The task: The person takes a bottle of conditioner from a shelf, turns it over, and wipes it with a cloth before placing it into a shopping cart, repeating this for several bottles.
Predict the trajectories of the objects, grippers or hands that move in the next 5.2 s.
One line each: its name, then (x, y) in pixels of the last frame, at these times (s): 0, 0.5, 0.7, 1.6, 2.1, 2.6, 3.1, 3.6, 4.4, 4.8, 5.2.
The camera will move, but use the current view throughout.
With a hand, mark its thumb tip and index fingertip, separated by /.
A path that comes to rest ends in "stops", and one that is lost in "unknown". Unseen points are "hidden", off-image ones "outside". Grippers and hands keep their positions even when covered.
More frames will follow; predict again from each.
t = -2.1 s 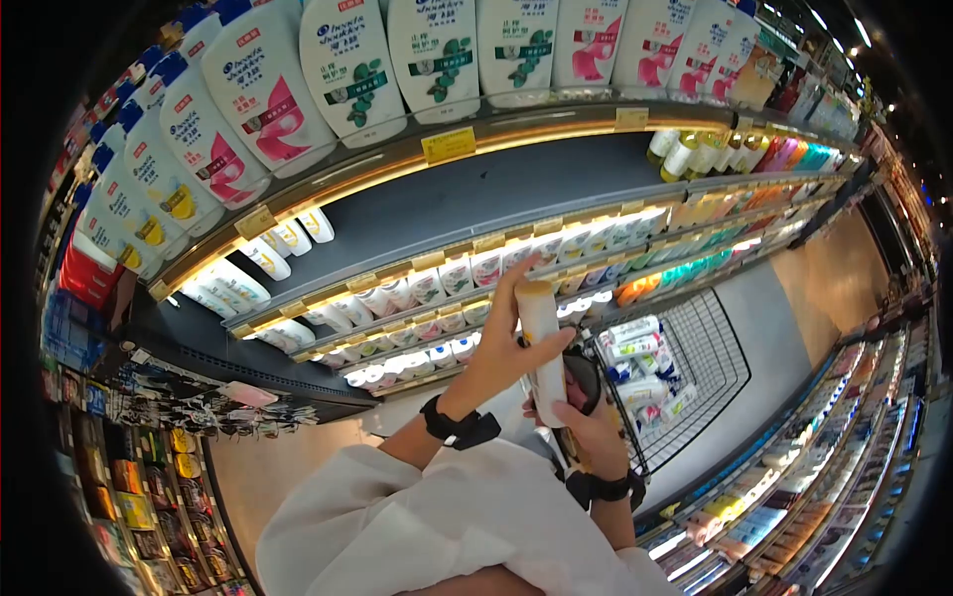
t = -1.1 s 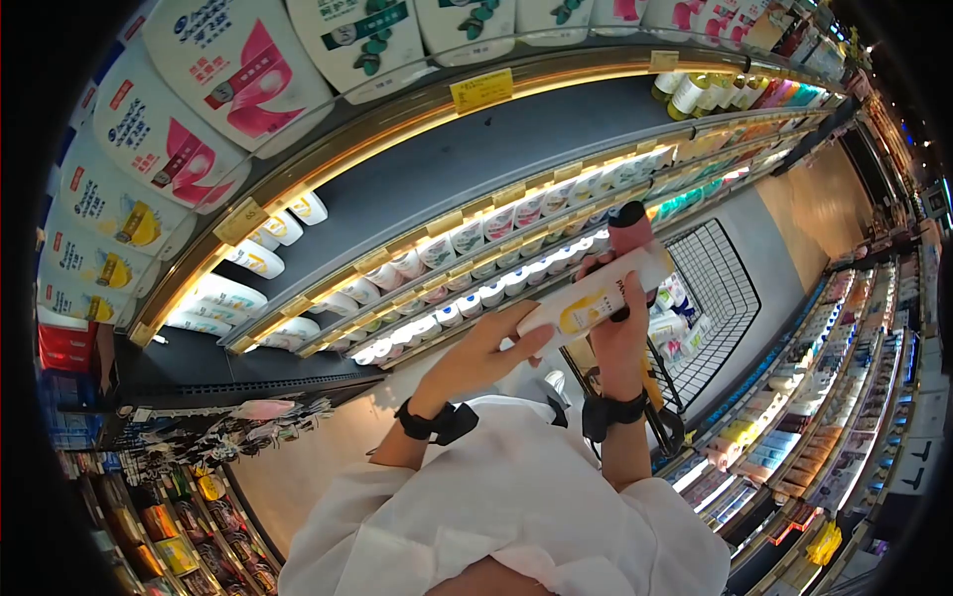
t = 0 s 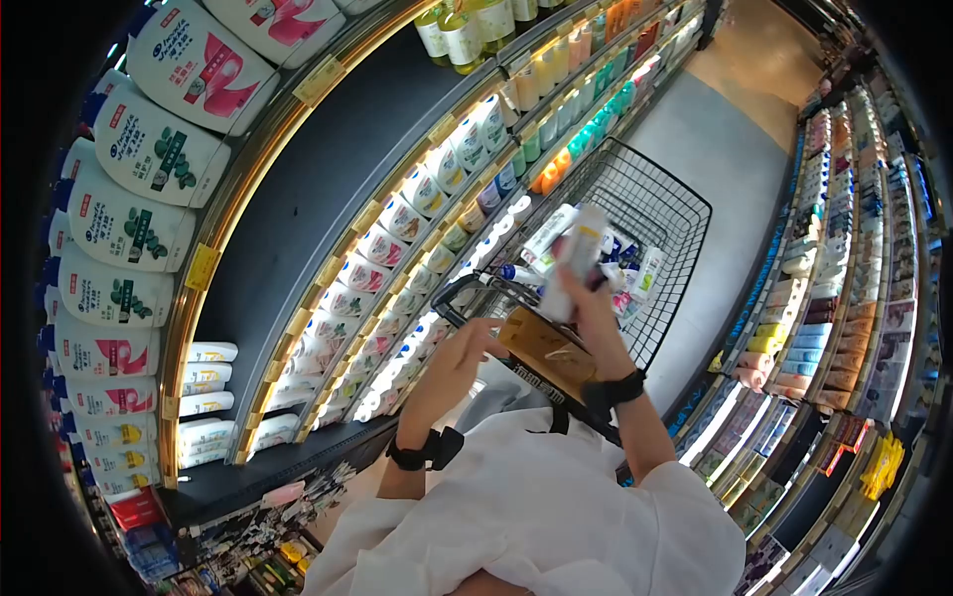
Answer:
white and gold conditioner bottle: (575, 262) (594, 290) stops
white and gold conditioner bottle: (213, 353) (213, 353) (213, 353) (225, 333) (232, 323) (236, 318) (395, 307) (488, 325) (400, 378) (318, 406) (318, 458)
pink and black cloth: (593, 279) (631, 305) (627, 292) (532, 293) (536, 301) (515, 314) (439, 316) (509, 286) (411, 378) (379, 408) (314, 407)
left hand: (482, 331)/(497, 327) (285, 380)/(283, 372) (242, 387)/(230, 384) (205, 341)/(204, 352) (242, 323)/(218, 312) (228, 336)/(247, 337) (381, 368)/(411, 366) (409, 322)/(444, 333) (401, 405)/(372, 357) (290, 432)/(269, 418) (282, 479)/(255, 466)
right hand: (568, 272)/(573, 265) (615, 307)/(631, 299) (619, 302)/(630, 291) (524, 307)/(529, 288) (527, 322)/(533, 299) (507, 334)/(511, 310) (436, 314)/(434, 290) (529, 313)/(520, 283) (387, 412)/(382, 367) (374, 429)/(350, 381) (347, 447)/(330, 399)

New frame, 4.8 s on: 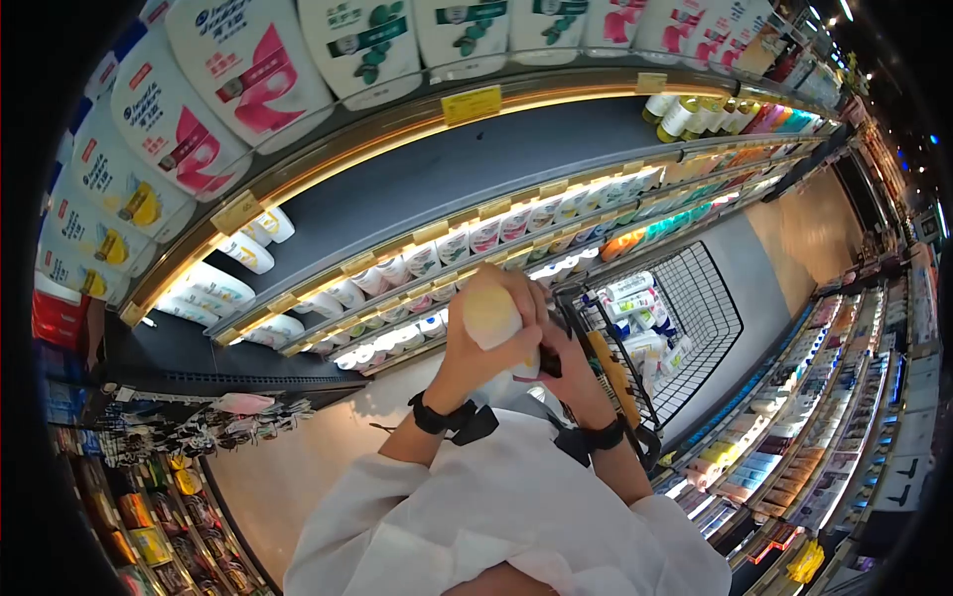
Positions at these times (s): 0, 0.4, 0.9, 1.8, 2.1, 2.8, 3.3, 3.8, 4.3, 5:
white and gold conditioner bottle: (497, 323) (450, 380) (463, 322) (679, 327) (712, 343) (668, 326) (560, 300) (527, 308) (537, 314) (695, 336)
pink and black cloth: (548, 355) (447, 324) (505, 345) (680, 304) (719, 308) (648, 315) (589, 331) (539, 353) (526, 312) (685, 308)
left hand: (537, 331)/(519, 305) (467, 387)/(454, 354) (470, 317)/(458, 265) (650, 344)/(630, 333) (683, 351)/(668, 352) (661, 347)/(646, 286) (586, 326)/(583, 298) (542, 332)/(552, 283) (539, 308)/(527, 249) (643, 355)/(638, 316)
right hand: (523, 373)/(527, 317) (478, 382)/(476, 325) (484, 350)/(485, 322) (703, 329)/(681, 312) (725, 336)/(708, 317) (649, 343)/(647, 326) (591, 328)/(576, 331) (539, 313)/(509, 325) (531, 345)/(520, 316) (694, 331)/(670, 309)

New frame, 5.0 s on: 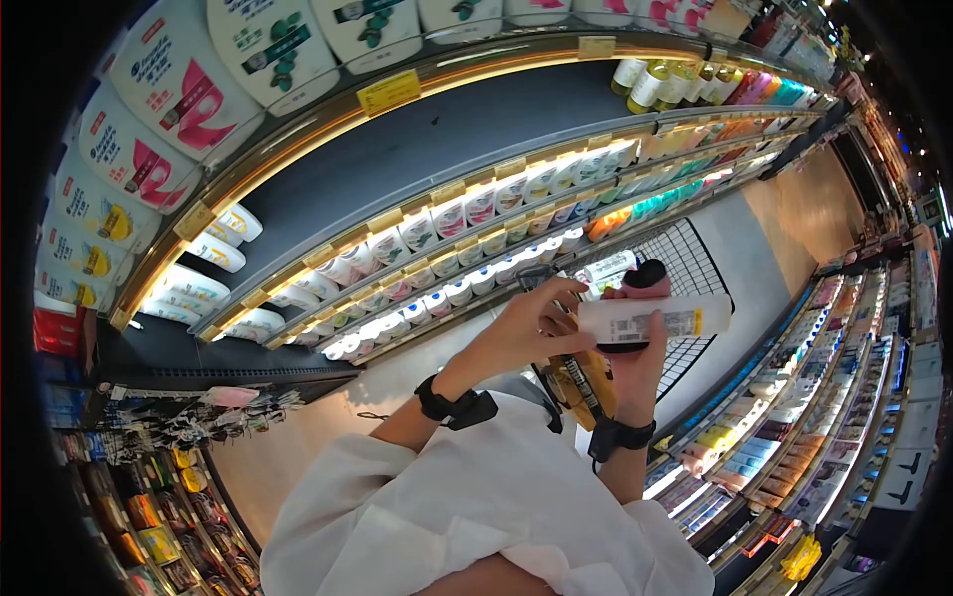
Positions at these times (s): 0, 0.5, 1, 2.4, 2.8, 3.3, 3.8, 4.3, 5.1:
white and gold conditioner bottle: (652, 319) (661, 330) (679, 342) (465, 293) (536, 314) (668, 331) (637, 334) (652, 331) (614, 318)
pink and black cloth: (642, 288) (720, 299) (693, 310) (453, 350) (556, 340) (686, 313) (691, 321) (639, 324) (623, 357)
left hand: (587, 340)/(584, 297) (645, 356)/(640, 317) (640, 361)/(637, 337) (463, 314)/(450, 268) (556, 300)/(551, 268) (645, 357)/(639, 334) (644, 349)/(629, 342) (651, 356)/(640, 341) (280, 272)/(285, 266)
right hand: (651, 313)/(626, 289) (735, 324)/(711, 296) (720, 358)/(684, 303) (479, 300)/(456, 298) (518, 353)/(533, 309) (700, 334)/(686, 312) (673, 332)/(692, 306) (664, 324)/(649, 319) (613, 326)/(616, 334)

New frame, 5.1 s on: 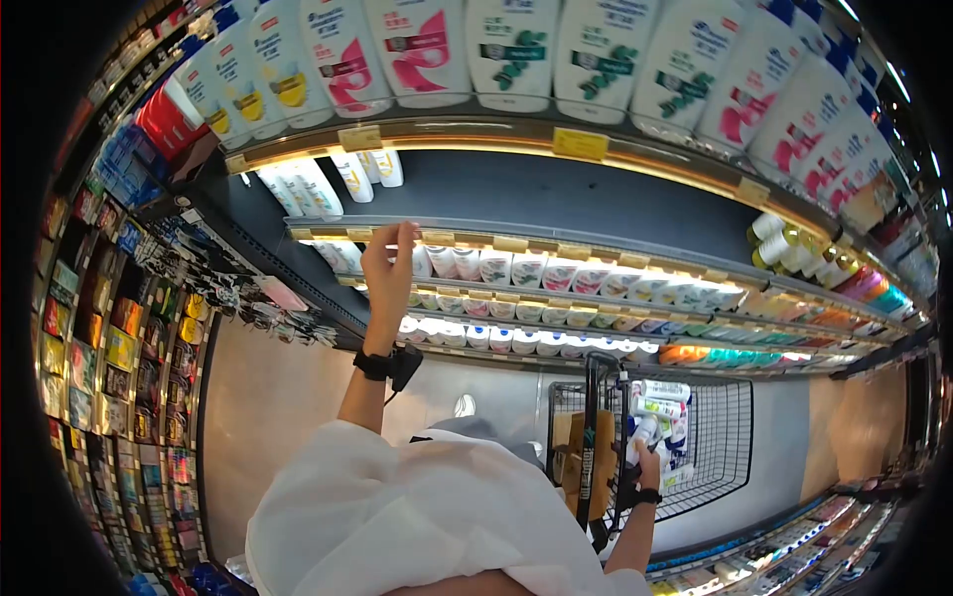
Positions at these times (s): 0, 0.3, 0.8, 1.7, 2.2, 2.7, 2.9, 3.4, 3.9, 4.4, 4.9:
white and gold conditioner bottle: (643, 437) hidden hidden hidden (669, 438) stops
white and gold conditioner bottle: (387, 167) (387, 167) (405, 173) (450, 190) (662, 418) (656, 433) (651, 413) (577, 383) (607, 367) (669, 429) (644, 421)
pink and black cloth: (631, 474) (653, 464) (669, 412) (686, 420) (677, 404) (637, 462) (631, 455) (584, 405) (628, 351) (626, 412) (661, 402)
left hand: (410, 228)/(416, 226) (375, 185)/(366, 171) (397, 172)/(391, 183) (465, 198)/(450, 172) (655, 443)/(680, 399) (670, 458)/(696, 423) (667, 432)/(679, 392) (596, 356)/(617, 318) (561, 371)/(567, 362) (621, 415)/(632, 377) (652, 451)/(674, 420)
right hand: (639, 443)/(637, 451) (660, 452)/(662, 453) (681, 409)/(690, 404) (701, 427)/(703, 417) (689, 419)/(693, 389) (658, 431)/(647, 418) (657, 421)/(641, 413) (574, 381)/(597, 366) (655, 364)/(650, 336) (640, 412)/(652, 401) (598, 440)/(634, 423)

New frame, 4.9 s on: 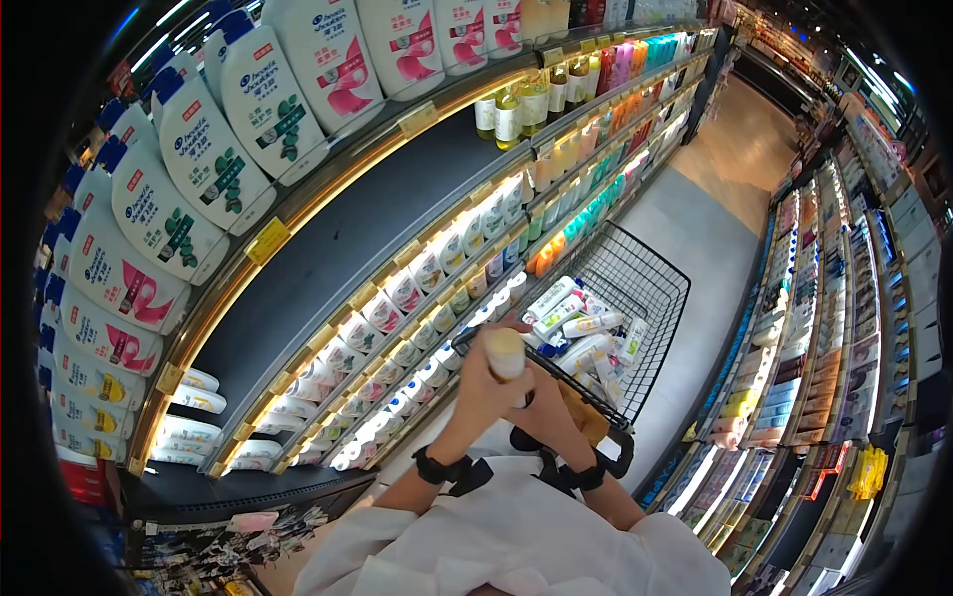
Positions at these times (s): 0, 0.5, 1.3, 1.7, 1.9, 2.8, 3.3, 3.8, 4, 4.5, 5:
white and gold conditioner bottle: (505, 359) (489, 370) (430, 399) (395, 391) (392, 396) (531, 373) (573, 340) (505, 356) (481, 363) (436, 365) (545, 311)
pink and black cloth: (506, 331) (527, 376) (429, 438) (406, 460) (399, 457) (531, 341) (550, 360) (536, 376) (520, 381) (472, 386) (537, 345)
left hand: (530, 374)/(517, 338) (526, 373)/(515, 352) (418, 405)/(414, 375) (378, 422)/(366, 366) (375, 426)/(350, 371) (467, 373)/(493, 387) (541, 374)/(523, 317) (539, 362)/(527, 339) (511, 369)/(497, 347) (451, 369)/(434, 350) (370, 339)/(369, 318)
right hand: (491, 406)/(507, 364) (513, 401)/(504, 359) (440, 465)/(425, 417) (384, 466)/(374, 421) (370, 445)/(371, 392) (545, 363)/(533, 331) (547, 366)/(552, 342) (513, 393)/(520, 331) (494, 400)/(499, 341) (446, 417)/(450, 359) (554, 325)/(543, 330)

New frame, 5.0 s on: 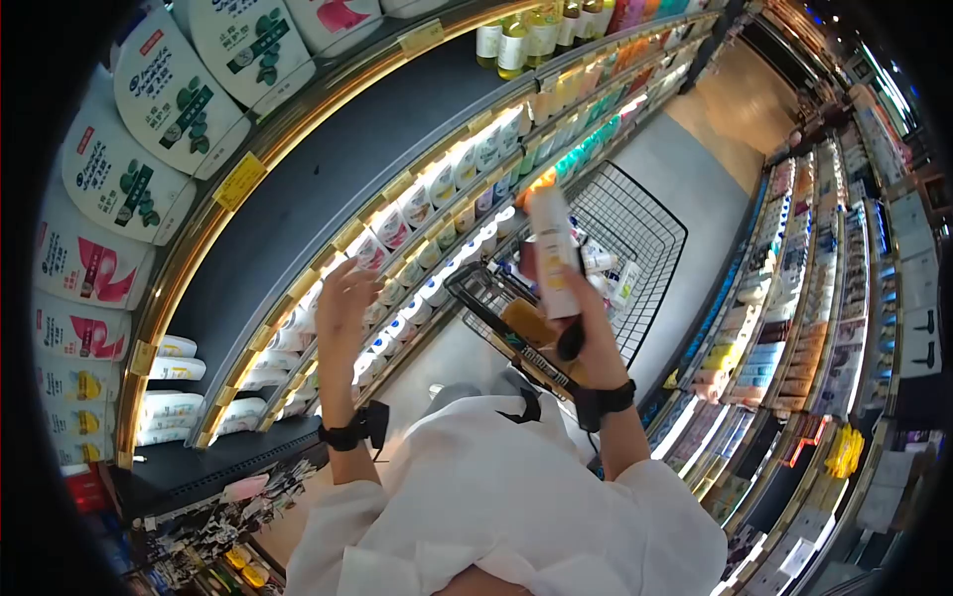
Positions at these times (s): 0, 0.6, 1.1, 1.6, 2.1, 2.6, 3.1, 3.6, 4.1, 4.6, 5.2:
white and gold conditioner bottle: (554, 253) (563, 276) (565, 287) (562, 273) hidden hidden hidden hidden hidden hidden hidden
white and gold conditioner bottle: (176, 368) (176, 368) (176, 368) (173, 373) (179, 361) (234, 327) (507, 289) (504, 273) (447, 273) (339, 297) (350, 318)
pink and black cloth: (546, 291) (572, 298) (582, 301) (595, 289) (585, 265) (552, 269) (559, 269) (530, 298) (460, 311) (334, 286) (317, 305)
left hand: (363, 287)/(360, 262) (265, 366)/(264, 357) (192, 384)/(180, 384) (170, 354)/(159, 379) (189, 352)/(172, 370) (257, 321)/(230, 326) (522, 316)/(504, 273) (522, 306)/(497, 254) (454, 312)/(418, 269) (327, 345)/(284, 320) (366, 339)/(319, 313)
right hand: (568, 270)/(551, 273) (568, 291)/(569, 294) (578, 308)/(579, 297) (595, 281)/(606, 270) (589, 268)/(602, 252) (551, 270)/(553, 251) (560, 281)/(552, 266) (548, 289)/(532, 278) (471, 296)/(445, 289) (369, 309)/(354, 305) (373, 319)/(349, 318)

